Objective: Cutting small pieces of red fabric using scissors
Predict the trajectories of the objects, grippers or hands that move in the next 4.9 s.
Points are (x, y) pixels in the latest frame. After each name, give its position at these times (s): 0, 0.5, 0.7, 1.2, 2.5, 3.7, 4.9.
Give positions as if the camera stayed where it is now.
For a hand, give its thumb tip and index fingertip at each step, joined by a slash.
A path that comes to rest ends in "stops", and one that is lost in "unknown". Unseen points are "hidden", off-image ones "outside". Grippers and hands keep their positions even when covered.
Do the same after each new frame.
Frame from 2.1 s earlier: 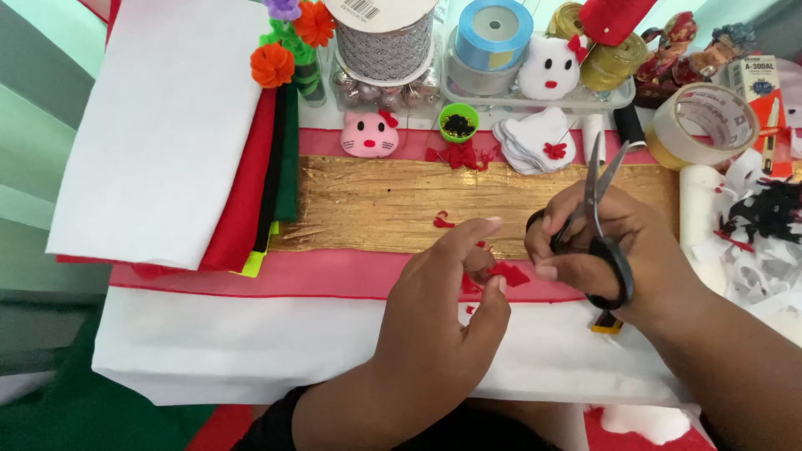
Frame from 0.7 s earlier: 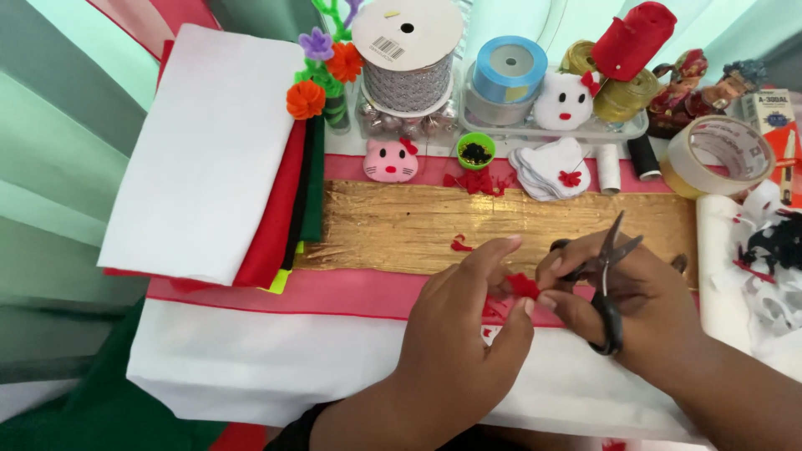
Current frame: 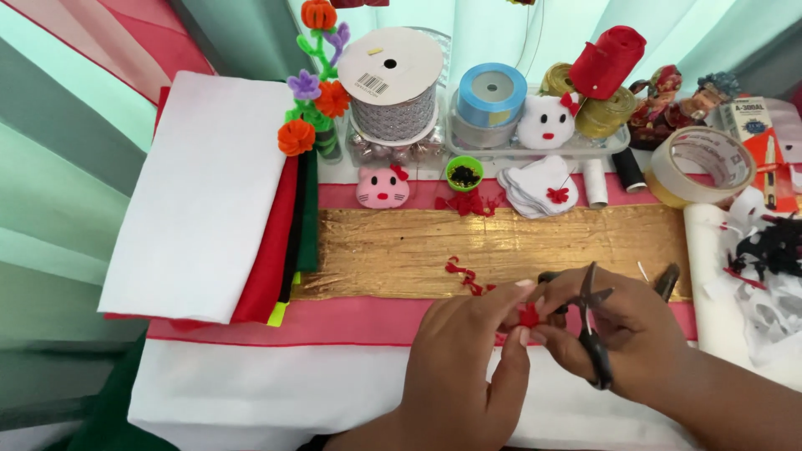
black-handled scissors: (585, 321) (541, 342) (536, 352) (538, 342) (535, 339) (534, 331) (551, 332)
small red felt piece: (529, 316) (498, 313) (505, 309) (508, 305) (497, 303) (492, 302) (513, 317)
left hand: (521, 336)/(525, 284) (490, 333)/(483, 320) (494, 325)/(488, 309) (498, 323)/(489, 293) (490, 321)/(476, 284) (474, 318)/(455, 274) (493, 333)/(464, 261)
right hand: (536, 335)/(543, 313) (511, 397)/(511, 324) (506, 402)/(489, 323) (513, 404)/(513, 340) (511, 394)/(513, 352) (509, 385)/(522, 341) (532, 393)/(545, 337)

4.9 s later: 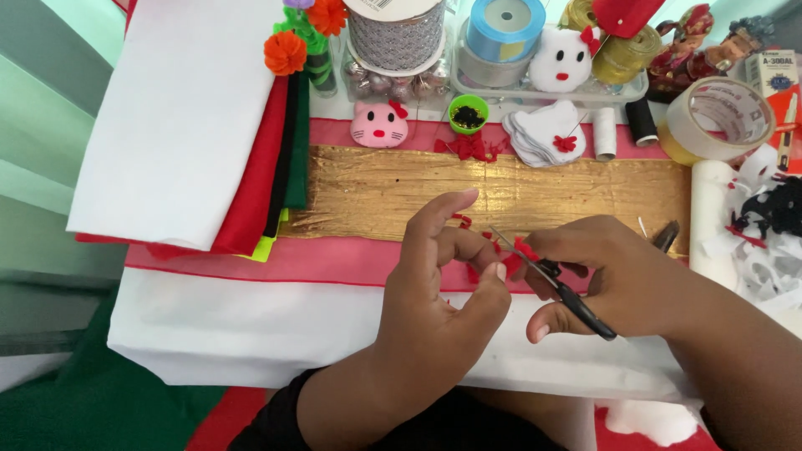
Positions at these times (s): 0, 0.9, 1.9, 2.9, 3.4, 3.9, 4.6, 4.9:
black-handled scissors: (550, 278) (538, 281) (540, 278) (544, 275) (593, 227) (584, 255) (547, 266) (565, 251)
small red felt piece: (516, 256) (515, 249) (510, 244) (505, 244) (524, 263) (526, 261) (522, 277) (521, 265)
left hand: (494, 271)/(469, 194) (486, 255)/(466, 195) (487, 258)/(481, 204) (481, 261)/(467, 198) (505, 280)/(500, 200) (519, 283)/(522, 216) (514, 298)/(526, 232) (518, 288)/(519, 218)
right hand: (526, 336)/(543, 284) (515, 335)/(502, 286) (514, 331)/(510, 293) (518, 326)/(524, 291) (543, 262)/(551, 237) (541, 261)/(548, 243) (543, 272)/(529, 245) (548, 264)/(528, 240)

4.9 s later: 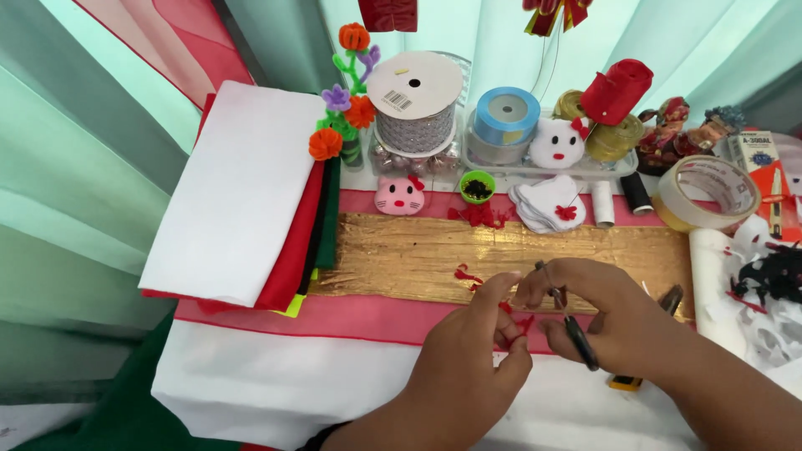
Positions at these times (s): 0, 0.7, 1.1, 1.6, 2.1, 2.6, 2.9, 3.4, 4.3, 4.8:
black-handled scissors: (564, 313) (542, 338) (533, 330) (579, 308) (550, 336) (550, 344) (551, 336) (555, 332) (550, 336) (550, 340)
small red felt piece: (524, 326) (517, 340) (522, 333) (528, 323) (501, 297) (519, 312) (518, 309) (508, 305) stops
left hand: (521, 347)/(520, 283) (516, 353)/(529, 287) (513, 341)/(518, 285) (521, 334)/(517, 285) (492, 312)/(449, 257) (509, 325)/(437, 234) (513, 322)/(446, 232) (495, 308)/(437, 233) (499, 309)/(458, 243) (507, 316)/(467, 245)
right hand: (550, 325)/(531, 303) (523, 340)/(525, 331) (521, 334)/(518, 316) (543, 315)/(546, 303) (525, 393)/(531, 331) (523, 398)/(539, 338) (530, 388)/(539, 336) (532, 385)/(567, 340) (528, 387)/(561, 353) (526, 391)/(549, 360)

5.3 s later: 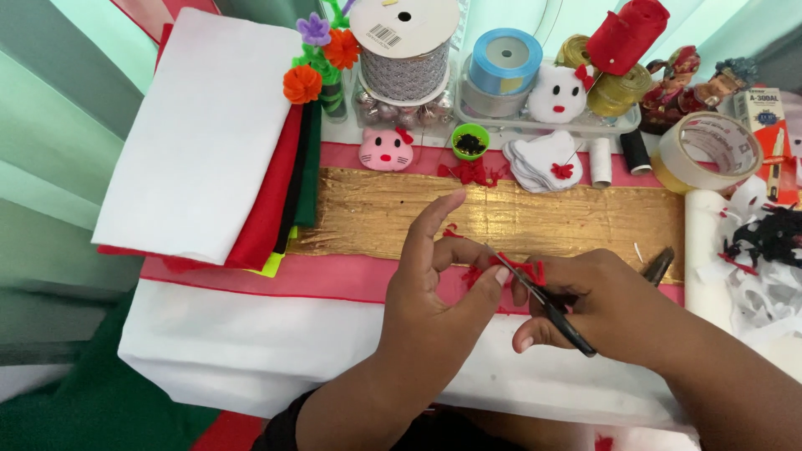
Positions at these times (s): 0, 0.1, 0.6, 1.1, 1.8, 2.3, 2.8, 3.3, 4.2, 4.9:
right hand: (515, 345)/(530, 307) (514, 343)/(527, 303) (523, 336)/(531, 297) (524, 345)/(553, 309) (519, 342)/(549, 305) (520, 341)/(548, 304) (523, 348)/(553, 317) (526, 349)/(550, 310) (520, 346)/(541, 307) (523, 350)/(547, 316)

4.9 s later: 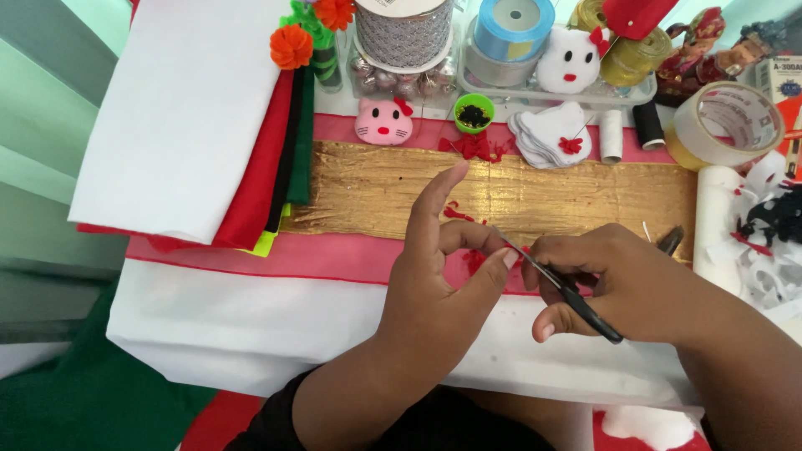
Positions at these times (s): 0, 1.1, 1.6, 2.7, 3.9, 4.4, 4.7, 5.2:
black-handled scissors: (556, 281) (598, 242) (601, 238) (593, 247) (541, 282) (549, 288) stops
small red felt piece: (516, 252) (534, 274) (536, 263) (528, 268) (508, 245) (513, 254) (513, 253) (509, 248)
left hand: (507, 258)/(463, 169) (529, 280)/(503, 183) (534, 289)/(515, 189) (512, 275)/(504, 185) (491, 252)/(464, 190) (500, 257)/(463, 182) (501, 256)/(465, 182) (504, 256)/(469, 179)
right hand: (528, 335)/(553, 300) (552, 265)/(555, 244) (553, 256)/(561, 236) (548, 267)/(548, 248) (515, 328)/(517, 296) (526, 335)/(540, 307) stops

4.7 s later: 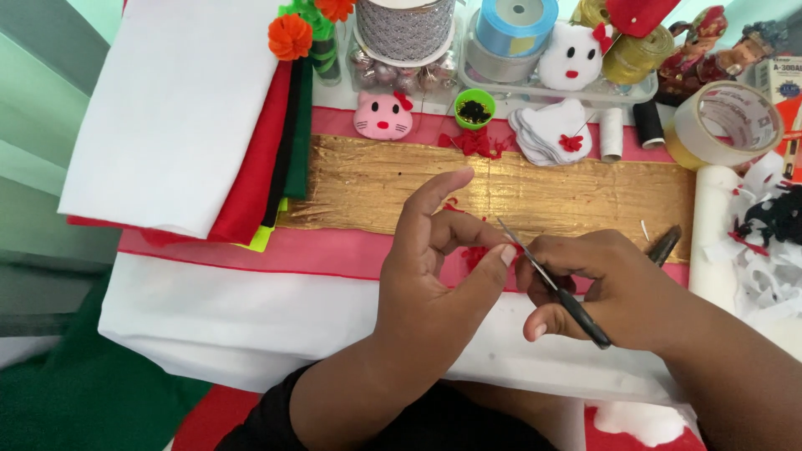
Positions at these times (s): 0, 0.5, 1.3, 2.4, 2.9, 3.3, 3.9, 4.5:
black-handled scissors: (549, 283) (551, 284) (547, 282) (580, 242) (591, 248) (605, 244) (547, 278) (547, 276)
small red felt piece: (516, 249) (513, 244) (510, 242) (515, 244) (531, 271) (531, 262) (517, 246) (516, 246)
left hand: (505, 252)/(469, 177) (507, 252)/(473, 174) (503, 251)/(467, 174) (509, 250)/(473, 175) (525, 287)/(513, 184) (527, 276)/(513, 184) (511, 257)/(476, 171) (515, 260)/(480, 174)
right hand: (527, 329)/(538, 301) (530, 334)/(542, 304) (520, 330)/(537, 299) (535, 277)/(547, 256) (543, 270)/(543, 250) (543, 270)/(560, 245) (522, 329)/(525, 289) (516, 324)/(539, 288)

